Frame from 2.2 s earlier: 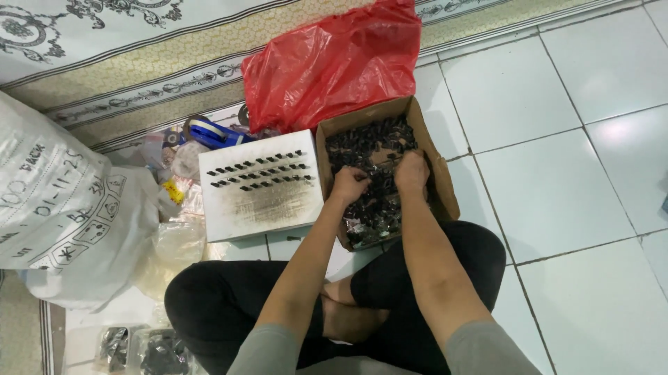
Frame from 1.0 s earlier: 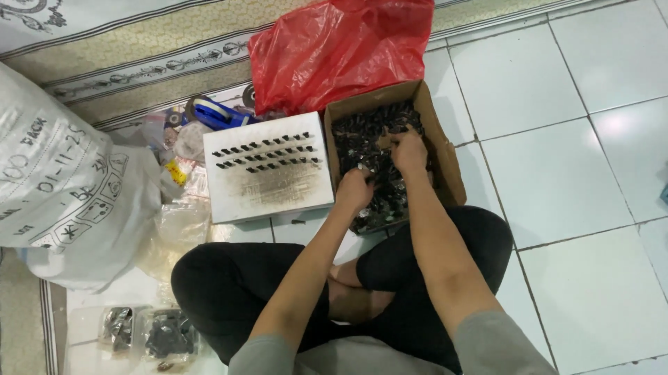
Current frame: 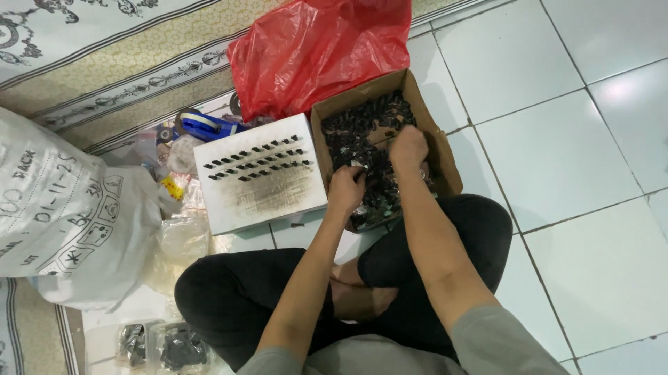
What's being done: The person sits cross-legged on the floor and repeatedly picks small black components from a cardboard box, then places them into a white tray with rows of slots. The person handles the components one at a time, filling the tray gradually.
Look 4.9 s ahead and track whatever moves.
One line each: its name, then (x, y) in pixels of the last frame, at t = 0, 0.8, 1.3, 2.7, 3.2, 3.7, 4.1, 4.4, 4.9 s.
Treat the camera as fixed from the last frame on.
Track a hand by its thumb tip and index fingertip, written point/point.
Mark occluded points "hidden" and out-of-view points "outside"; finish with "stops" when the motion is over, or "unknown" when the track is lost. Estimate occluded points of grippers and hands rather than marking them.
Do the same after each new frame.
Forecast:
left hand: (362, 174)/(364, 169) (362, 172)/(364, 168) (362, 173)/(365, 168) (347, 173)/(350, 165) (332, 197)/(334, 189) (363, 165)/(367, 162) (376, 155)/(382, 147) (375, 153)/(379, 153) (374, 144)/(379, 141)
right hand: (406, 142)/(404, 145) (394, 146)/(393, 150) (394, 128)/(396, 130) (390, 141)/(391, 142) (401, 157)/(402, 163) (390, 155)/(394, 155) (382, 145)/(385, 151) (389, 146)/(390, 153) (377, 139)/(391, 140)

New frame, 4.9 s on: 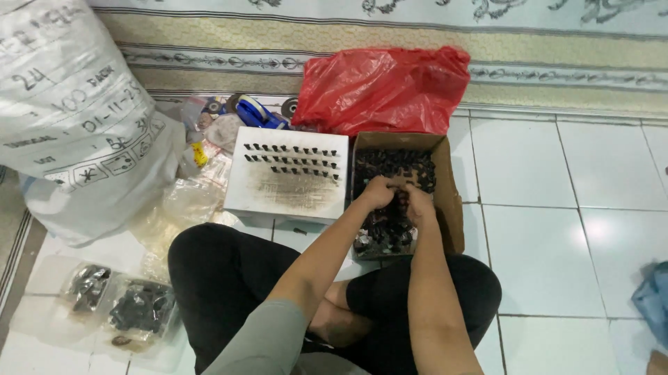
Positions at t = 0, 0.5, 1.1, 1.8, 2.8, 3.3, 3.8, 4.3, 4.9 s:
small black component: hidden (393, 189) (286, 185) (277, 183) (279, 185) (276, 187) (272, 190) (277, 190) (280, 193)
left hand: (393, 187)/(397, 187) (370, 198)/(370, 186) (259, 189)/(261, 177) (263, 188)/(265, 176) (267, 187)/(270, 177) (265, 188)/(267, 178) (267, 190)/(270, 181) (267, 191)/(270, 184) (273, 194)/(275, 187)
right hand: (401, 182)/(410, 189) (395, 190)/(401, 191) (287, 189)/(287, 179) (283, 182)/(285, 181) (281, 187)/(280, 188) (281, 191)/(280, 191) (270, 191)/(269, 194) (277, 191)/(280, 193) (278, 195)/(280, 197)

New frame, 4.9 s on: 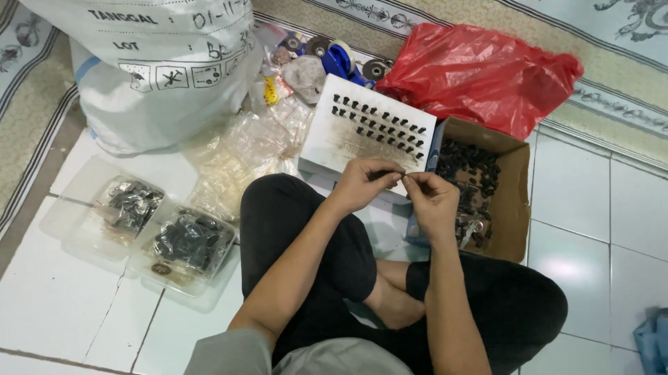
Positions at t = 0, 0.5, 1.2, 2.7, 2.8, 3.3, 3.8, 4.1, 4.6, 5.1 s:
small black component: (404, 175) (372, 126) (352, 126) (361, 131) stops
small black component: hidden hidden hidden hidden hidden hidden hidden (473, 175) (436, 159) (429, 157)
left hand: (401, 175)/(405, 168) (354, 152)/(353, 139) (364, 170)/(356, 158) (459, 181)/(460, 181) (459, 180)/(458, 180) (466, 179)/(464, 176) (461, 187)/(460, 189) (461, 179)/(460, 175) (425, 155)/(429, 146) (422, 156)/(427, 146)
right hand: (404, 176)/(405, 179) (371, 128)/(373, 123) (351, 130)/(353, 126) (468, 200)/(464, 197) (472, 196)/(467, 195) (472, 182)/(464, 183) (475, 188)/(471, 190) (483, 170)/(478, 173) (443, 162)/(438, 164) (433, 156)/(431, 162)

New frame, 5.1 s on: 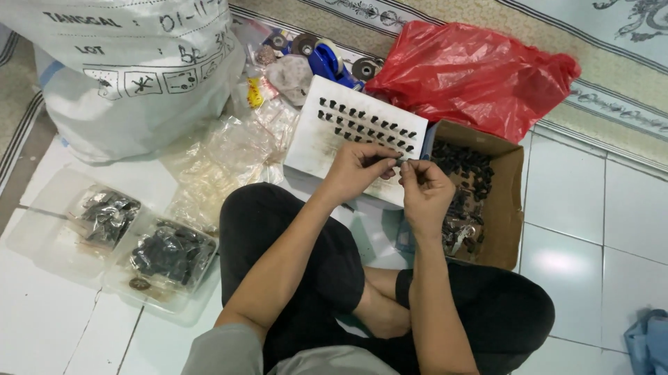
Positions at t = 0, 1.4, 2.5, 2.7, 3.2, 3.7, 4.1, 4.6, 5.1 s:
small black component: (402, 162) (328, 123) (328, 129) stops
small black component: hidden hidden hidden hidden hidden hidden hidden (461, 175) (397, 188)
left hand: (393, 161)/(399, 152) (325, 145)/(318, 128) (440, 188)/(445, 182) (445, 184)/(447, 183) (452, 178)/(450, 181) (464, 188)/(460, 193) (454, 189)/(451, 193) (442, 181)/(443, 174) (383, 188)/(387, 178)
right hand: (405, 161)/(403, 167) (325, 130)/(329, 126) (457, 217)/(461, 215) (464, 202)/(462, 204) (471, 191)/(465, 195) (454, 191)/(447, 197) (461, 190)/(453, 197) (464, 173)/(462, 172) (402, 189)/(399, 189)

